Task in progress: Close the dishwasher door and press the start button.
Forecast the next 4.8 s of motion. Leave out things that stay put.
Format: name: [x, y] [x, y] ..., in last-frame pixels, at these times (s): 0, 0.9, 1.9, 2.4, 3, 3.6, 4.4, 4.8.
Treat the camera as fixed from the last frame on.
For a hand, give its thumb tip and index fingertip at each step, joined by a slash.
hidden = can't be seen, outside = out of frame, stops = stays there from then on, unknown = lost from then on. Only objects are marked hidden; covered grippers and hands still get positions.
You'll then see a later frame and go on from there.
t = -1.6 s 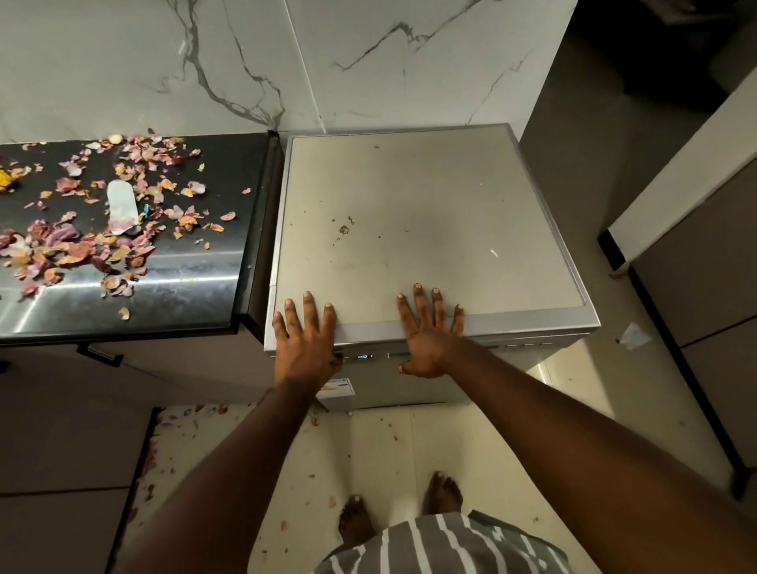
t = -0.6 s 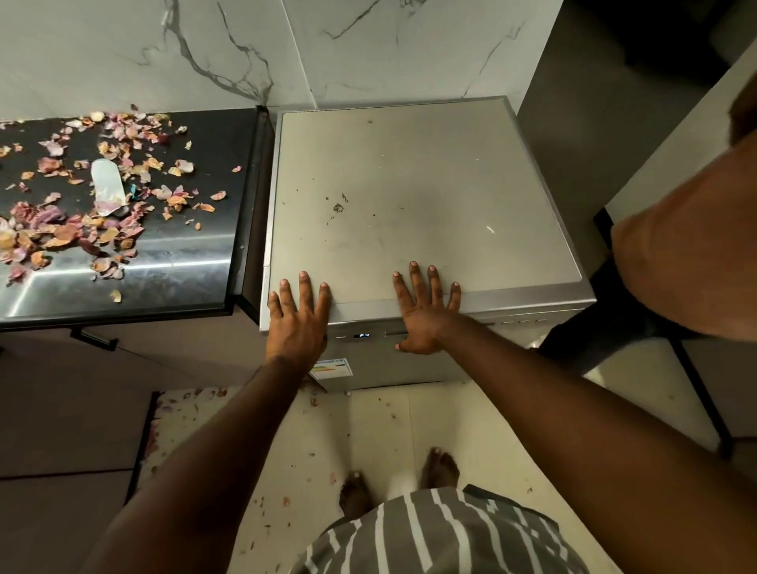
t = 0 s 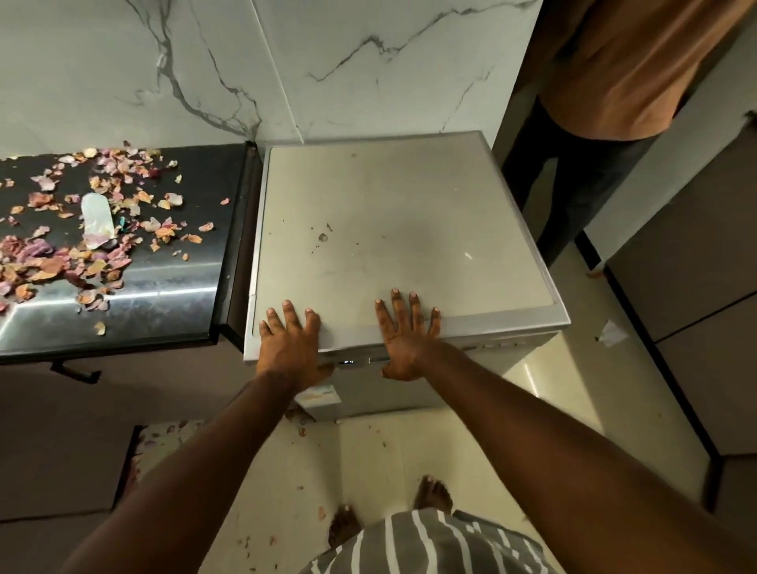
left hand: [337, 363]/[308, 306] [409, 329]/[362, 289] [407, 330]/[374, 298] [409, 330]/[376, 296] [407, 332]/[377, 293] [363, 351]/[346, 284] stops
right hand: [385, 374]/[385, 302] [534, 339]/[509, 289] [543, 351]/[519, 303] [543, 349]/[522, 307] [499, 350]/[520, 310] [464, 338]/[464, 271] stops

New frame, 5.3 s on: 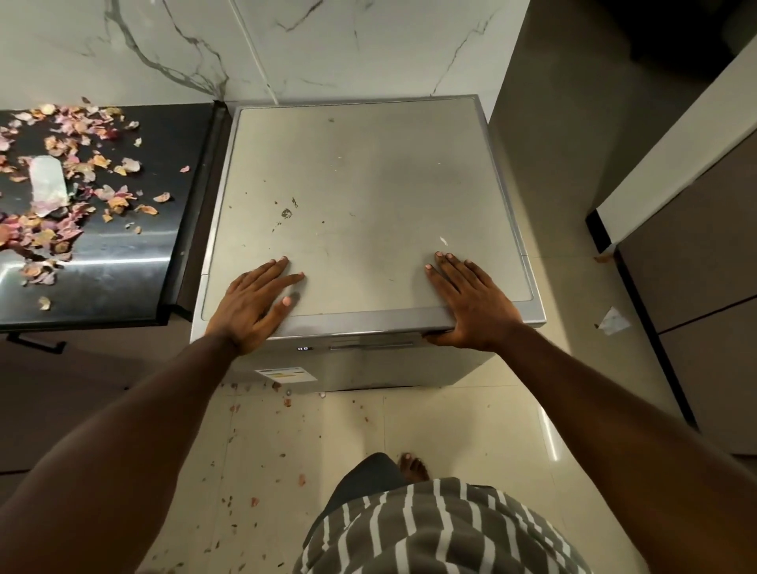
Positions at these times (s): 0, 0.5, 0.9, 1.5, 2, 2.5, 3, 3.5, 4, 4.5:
left hand: [288, 294]/[298, 270] [280, 286]/[292, 271] [282, 287]/[293, 271] [266, 357]/[286, 281] [261, 357]/[277, 291] [260, 357]/[275, 287] [262, 358]/[275, 287] [273, 359]/[276, 287] [292, 346]/[277, 285] [283, 331]/[274, 290]
right hand: [425, 338]/[433, 263] [498, 341]/[473, 281] [496, 344]/[473, 281] [495, 355]/[473, 274] [469, 375]/[477, 275] [469, 376]/[476, 276] [426, 367]/[454, 273] [434, 367]/[449, 274] [391, 340]/[442, 274] [372, 334]/[406, 271]

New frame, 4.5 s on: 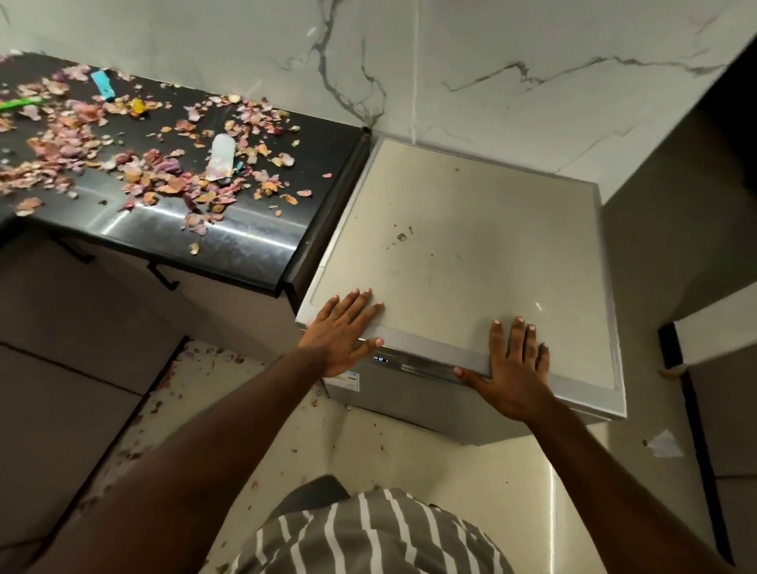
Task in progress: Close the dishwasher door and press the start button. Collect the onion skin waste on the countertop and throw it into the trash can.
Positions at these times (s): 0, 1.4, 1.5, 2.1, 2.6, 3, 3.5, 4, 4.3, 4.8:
pile of onion skins: [183, 183] [183, 183] [183, 183] [192, 174] [193, 173] [194, 173] [195, 174] [190, 172] [185, 171] [156, 155]
white and teal wrapper: [221, 155] [221, 155] [221, 155] [222, 145] [212, 139] stops
left hand: [380, 337]/[379, 299] [184, 240]/[189, 215] [184, 231]/[187, 207] [199, 202]/[202, 184] [197, 206]/[203, 191] [195, 206]/[205, 193] [195, 205]/[207, 194] [193, 203]/[206, 191] [183, 196]/[195, 176] [83, 134]/[96, 133]
right hand: [459, 368]/[500, 322] [180, 251]/[195, 222] [177, 240]/[192, 213] [200, 212]/[202, 192] [207, 210]/[202, 192] [212, 210]/[204, 192] [249, 177]/[293, 174] [220, 185]/[226, 163] [224, 176]/[263, 169] [148, 171]/[161, 148]

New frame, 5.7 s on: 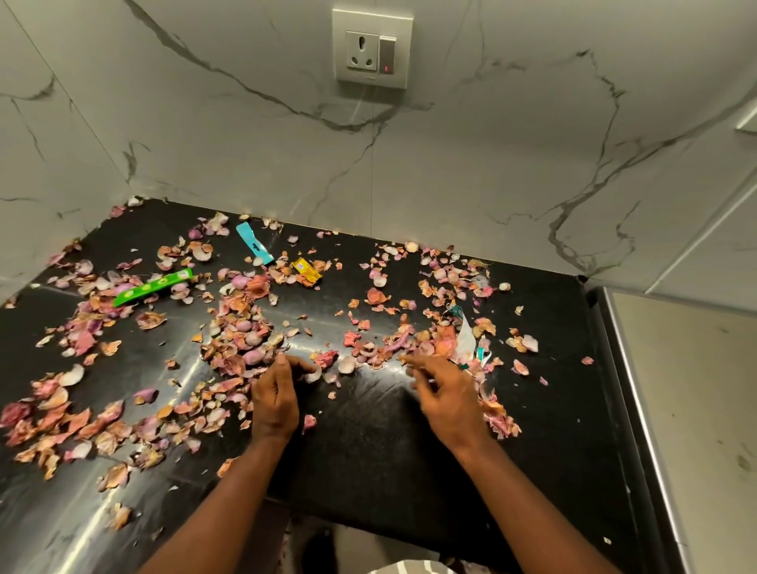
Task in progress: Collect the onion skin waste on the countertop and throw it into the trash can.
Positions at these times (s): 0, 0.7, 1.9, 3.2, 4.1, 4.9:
pile of onion skins: [428, 349] [428, 354] [422, 352] [408, 353] [426, 348] [432, 349]
left hand: [281, 355]/[311, 367] [352, 374]/[307, 351] [342, 376]/[346, 361] [154, 395]/[210, 394] [209, 390]/[241, 401] [367, 325]/[357, 305]
right hand: [416, 377]/[407, 355] [394, 412]/[385, 385] [400, 409]/[389, 390] [348, 416]/[316, 372] [391, 378]/[374, 361] [469, 368]/[477, 340]

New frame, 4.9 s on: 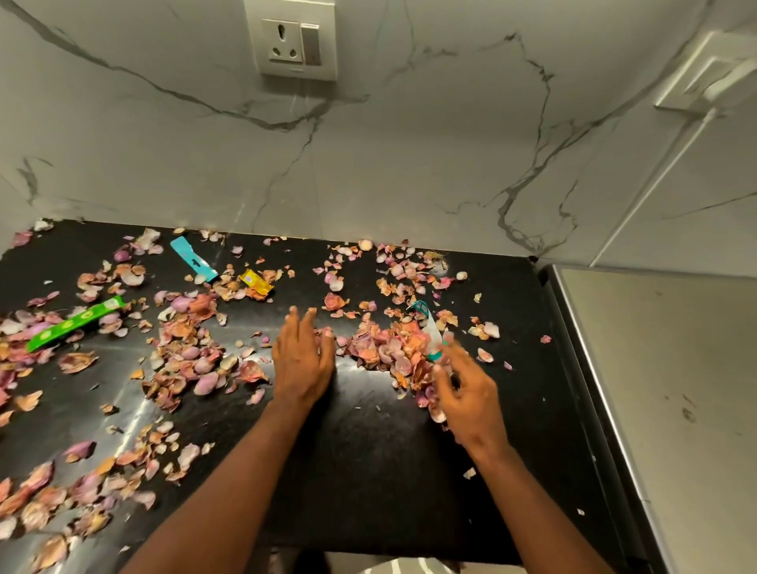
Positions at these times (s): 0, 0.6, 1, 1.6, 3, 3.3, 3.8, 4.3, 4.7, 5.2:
pile of onion skins: [396, 352] [376, 357] [389, 370] [391, 377] [393, 377] [393, 377] [380, 371] [391, 385] [386, 379] [394, 380]
white and teal wrapper: [431, 333] [382, 335] [409, 346] [409, 346] [409, 346] [409, 346] [409, 346] [409, 346] [413, 353] [414, 354]
left hand: [326, 335]/[313, 314] [328, 330]/[321, 314] [325, 328]/[320, 314] [321, 328]/[321, 317] [321, 330]/[325, 321] [320, 330]/[325, 322] [341, 346]/[350, 335] [322, 357]/[338, 346] [327, 360]/[343, 351] [355, 362]/[371, 353]
right hand: [435, 367]/[440, 336] [390, 347]/[396, 321] [432, 336]/[444, 318] [437, 368]/[459, 341] [506, 370]/[503, 371] [475, 380]/[477, 366] [413, 388]/[431, 358] [436, 484]/[460, 421] [404, 414]/[429, 360] [397, 417]/[432, 365]

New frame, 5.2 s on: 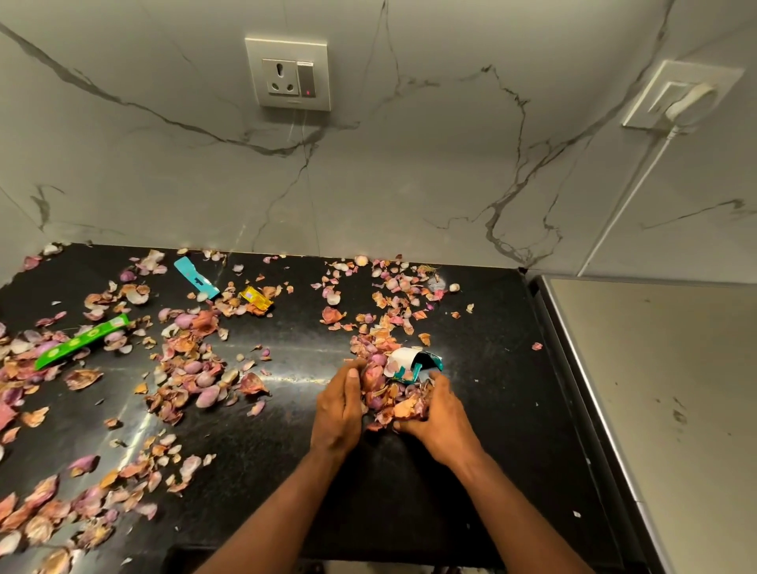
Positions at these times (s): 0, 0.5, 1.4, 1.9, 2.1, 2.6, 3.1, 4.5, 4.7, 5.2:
pile of onion skins: [390, 388] [380, 382] [384, 372] [384, 372] [384, 376] [382, 374] [383, 374] [382, 376] [387, 375] [389, 377]
white and teal wrapper: [409, 363] [403, 356] [403, 345] [403, 345] [401, 345] [400, 347] [401, 346] [398, 358] stops
left hand: [352, 371]/[367, 362] [331, 335]/[341, 332] [339, 336]/[345, 333] [340, 336]/[347, 334] [338, 336]/[346, 334] [338, 336]/[346, 335] [337, 335]/[345, 335] [340, 336]/[346, 340] [341, 337]/[346, 341] [363, 354]/[356, 332]
right hand: [394, 424]/[426, 373] [417, 375]/[436, 342] [482, 341]/[490, 315] [458, 339]/[481, 323] [422, 337]/[423, 318] [415, 323]/[410, 310] [427, 288]/[437, 275] [415, 344]/[393, 335] [440, 345]/[423, 328] [434, 377]/[423, 355]

